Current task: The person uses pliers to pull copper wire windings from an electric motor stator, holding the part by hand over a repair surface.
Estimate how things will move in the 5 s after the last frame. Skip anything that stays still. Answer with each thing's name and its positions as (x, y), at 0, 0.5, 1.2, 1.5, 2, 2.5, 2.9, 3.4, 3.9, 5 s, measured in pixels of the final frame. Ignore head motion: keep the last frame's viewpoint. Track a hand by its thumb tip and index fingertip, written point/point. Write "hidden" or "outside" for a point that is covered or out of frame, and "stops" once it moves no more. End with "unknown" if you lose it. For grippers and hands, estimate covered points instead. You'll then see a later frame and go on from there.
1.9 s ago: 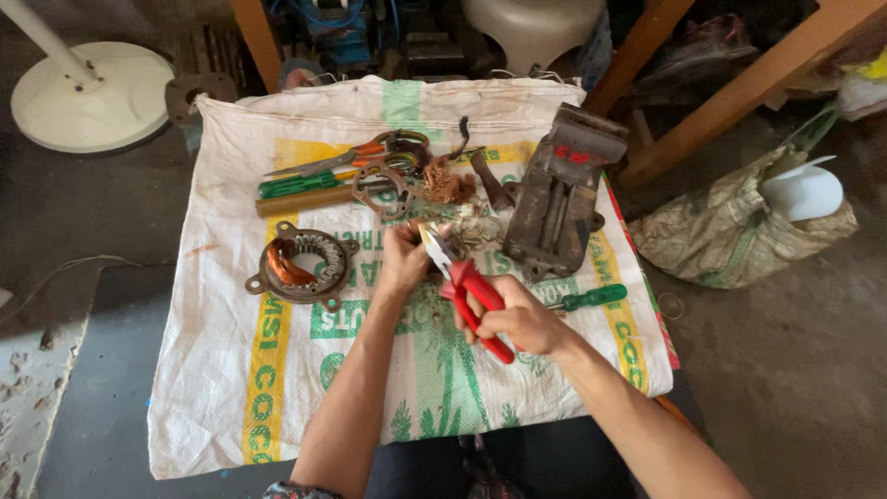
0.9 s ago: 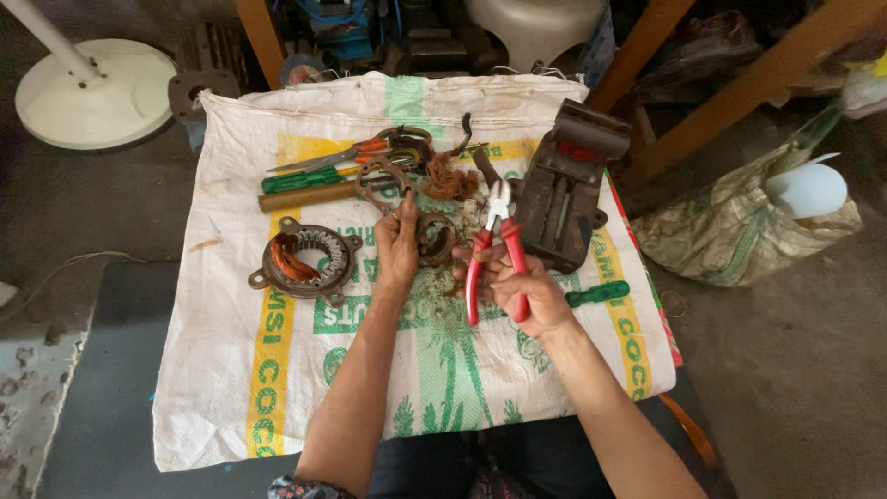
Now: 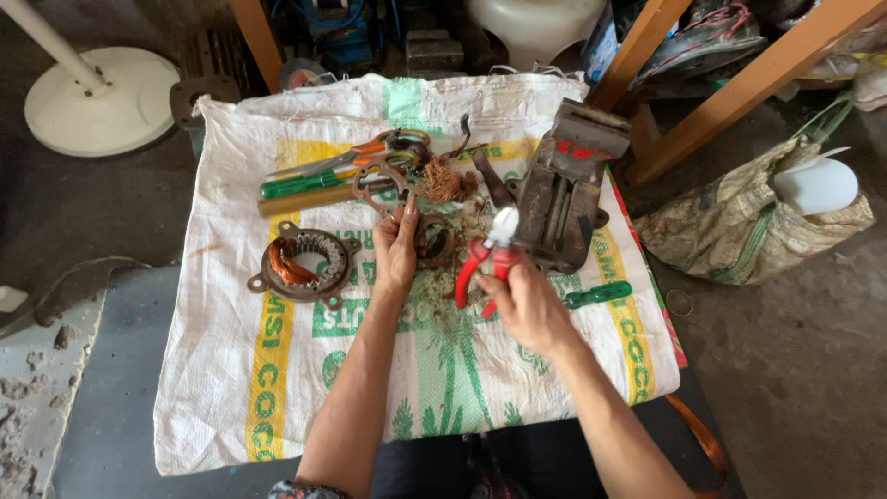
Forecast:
red-handled cutting pliers: (489, 258) (505, 257) (495, 253) (484, 270) (518, 245) (487, 274) (486, 278) (479, 278) (480, 276) (481, 284)
left hand: (411, 206)/(417, 231) (409, 206)/(416, 229) (411, 208)/(416, 234) (425, 211)/(418, 237) (416, 208)/(419, 220) (409, 211)/(410, 223) (418, 214)/(420, 226) (426, 216)/(427, 227) (430, 218)/(426, 231) (435, 222)/(432, 240)
right hand: (480, 276)/(474, 258) (503, 270)/(503, 255) (492, 265)/(491, 249) (485, 274)/(487, 268) (492, 261)/(492, 264) (501, 322)/(477, 292) (515, 312)/(508, 290) (511, 302)/(503, 278) (512, 304)/(508, 282) (507, 315)/(506, 297)

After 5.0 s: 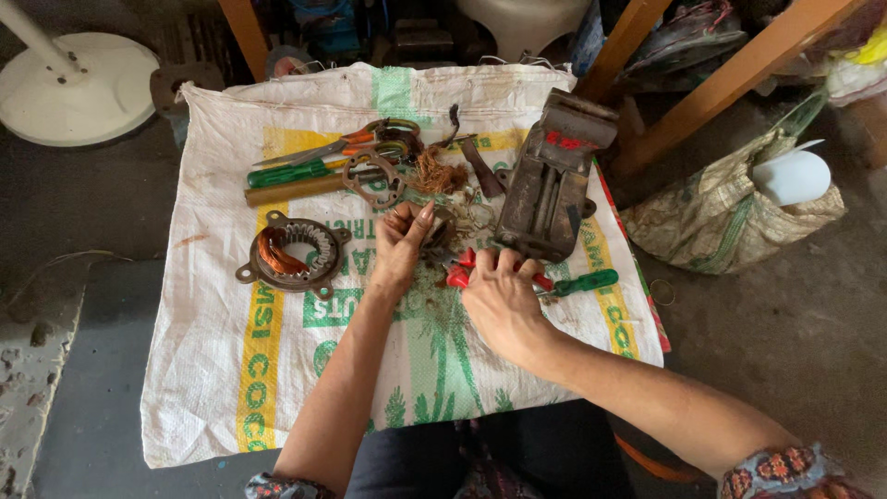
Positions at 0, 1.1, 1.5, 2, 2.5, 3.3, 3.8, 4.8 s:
small round stator with copper windings: (437, 233) (439, 230) (438, 231) (438, 236) (438, 233) (425, 229) (413, 226) (414, 227)
left hand: (430, 209)/(427, 227) (427, 204)/(421, 227) (429, 205)/(426, 226) (430, 209)/(425, 230) (453, 224)/(441, 230) (417, 201)/(431, 199) (396, 198)/(415, 187) (396, 199)/(419, 186)
right hand: (501, 300)/(500, 283) (507, 315)/(500, 298) (500, 306)/(499, 302) (491, 306)/(493, 294) (491, 309)/(494, 309) (485, 306)/(491, 315) (506, 304)/(512, 299) (507, 314)/(478, 294)

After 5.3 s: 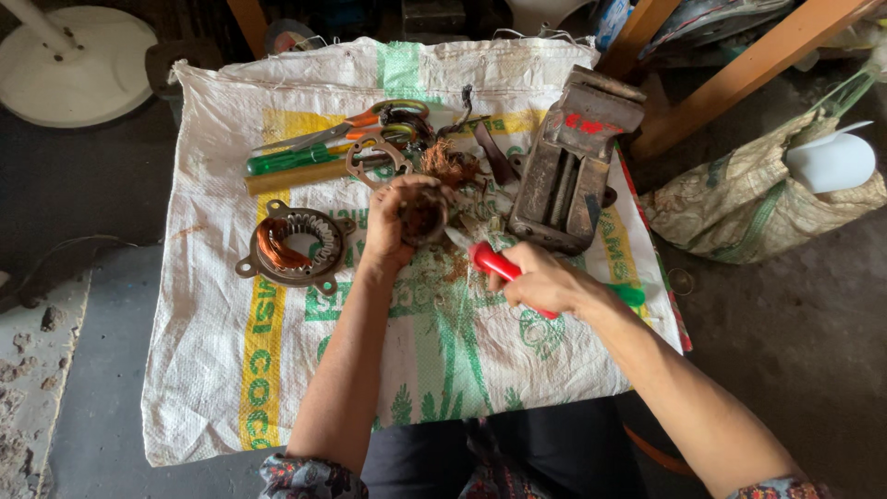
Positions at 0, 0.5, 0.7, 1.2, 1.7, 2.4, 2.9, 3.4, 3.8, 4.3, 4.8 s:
small round stator with copper windings: (421, 218) (420, 215) (419, 216) (423, 218) (427, 224) (428, 227) (395, 211) (411, 219) stops
left hand: (412, 190)/(430, 183) (408, 187)/(428, 179) (408, 187)/(429, 179) (409, 183)/(434, 184) (428, 201)/(436, 193) (427, 212)/(432, 195) (382, 195)/(394, 173) (399, 197)/(415, 180) (403, 199)/(418, 180) (413, 204)/(424, 187) (414, 207)/(426, 188)
right hand: (512, 301)/(498, 292) (520, 297)/(521, 284) (521, 297)/(500, 280) (520, 291)/(497, 278) (506, 293)/(512, 292) (513, 307)/(511, 297) (506, 283)/(507, 283) (507, 295)/(517, 290) (506, 290)/(507, 286) (501, 290)/(509, 282) (502, 297)/(499, 235)

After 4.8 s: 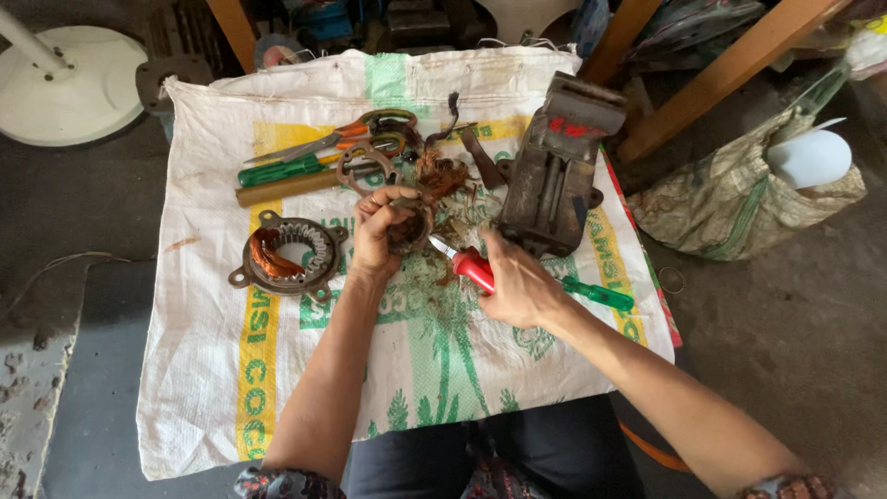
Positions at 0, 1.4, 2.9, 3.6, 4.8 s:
left hand: (403, 213)/(414, 194) (391, 206)/(405, 190) (395, 192)/(419, 187) (402, 195)/(421, 189) (402, 202)/(420, 195)
right hand: (492, 299)/(487, 238) (493, 299)/(497, 262) (493, 307)/(487, 291) (504, 301)/(515, 291) (495, 296)/(501, 271)

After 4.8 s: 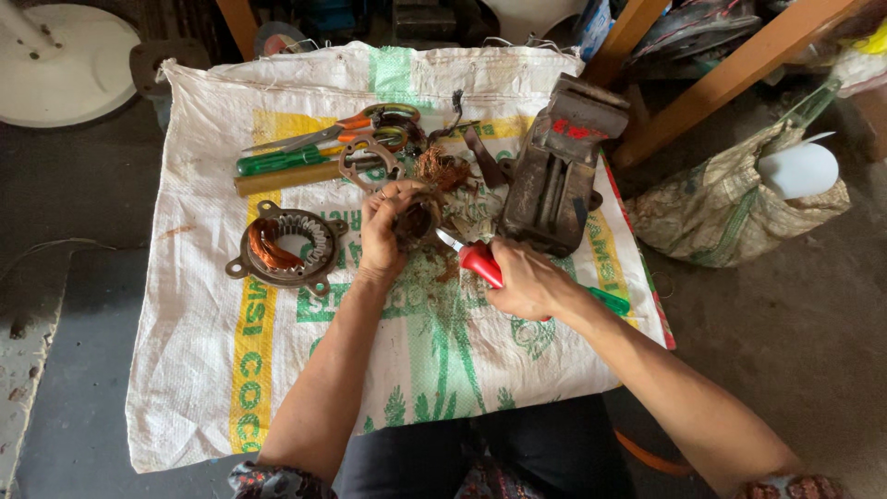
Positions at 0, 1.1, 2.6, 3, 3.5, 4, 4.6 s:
red-handled cutting pliers: (480, 262) (481, 263) (498, 264) (481, 262) (483, 264) (473, 258) (468, 259)
left hand: (406, 198)/(423, 191) (419, 209)/(431, 198) (413, 196)/(437, 189) (386, 186)/(413, 177) (389, 178)/(423, 178) (390, 183)/(428, 186) (402, 185)/(436, 189)
right hand: (495, 294)/(501, 269) (485, 283)/(495, 261) (485, 282)/(495, 268) (487, 279)/(502, 265) (507, 302)/(502, 281) (487, 299)/(495, 287) (479, 302)/(486, 284)

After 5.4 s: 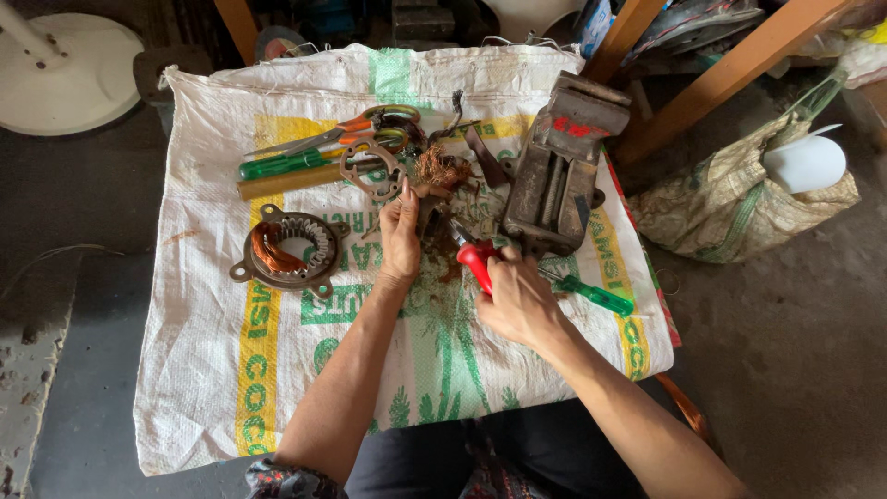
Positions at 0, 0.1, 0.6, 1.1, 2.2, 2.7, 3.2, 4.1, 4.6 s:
red-handled cutting pliers: (477, 258) (476, 259) (473, 261) (471, 262) (482, 263) (485, 267) (500, 274) (489, 273) (486, 268)
left hand: (406, 188)/(442, 193) (405, 188)/(441, 192) (406, 188)/(439, 190) (446, 203)/(447, 200) (433, 213)/(436, 196) (420, 213)/(432, 197) (416, 209)/(437, 201) (409, 201)/(429, 187) (419, 205)/(435, 191)
right hand: (492, 304)/(496, 283) (491, 301)/(495, 280) (487, 304)/(492, 285) (487, 303)/(492, 286) (501, 297)/(515, 252) (507, 299)/(511, 271) (521, 298)/(504, 274) (499, 311)/(510, 292) (497, 306)/(506, 291)

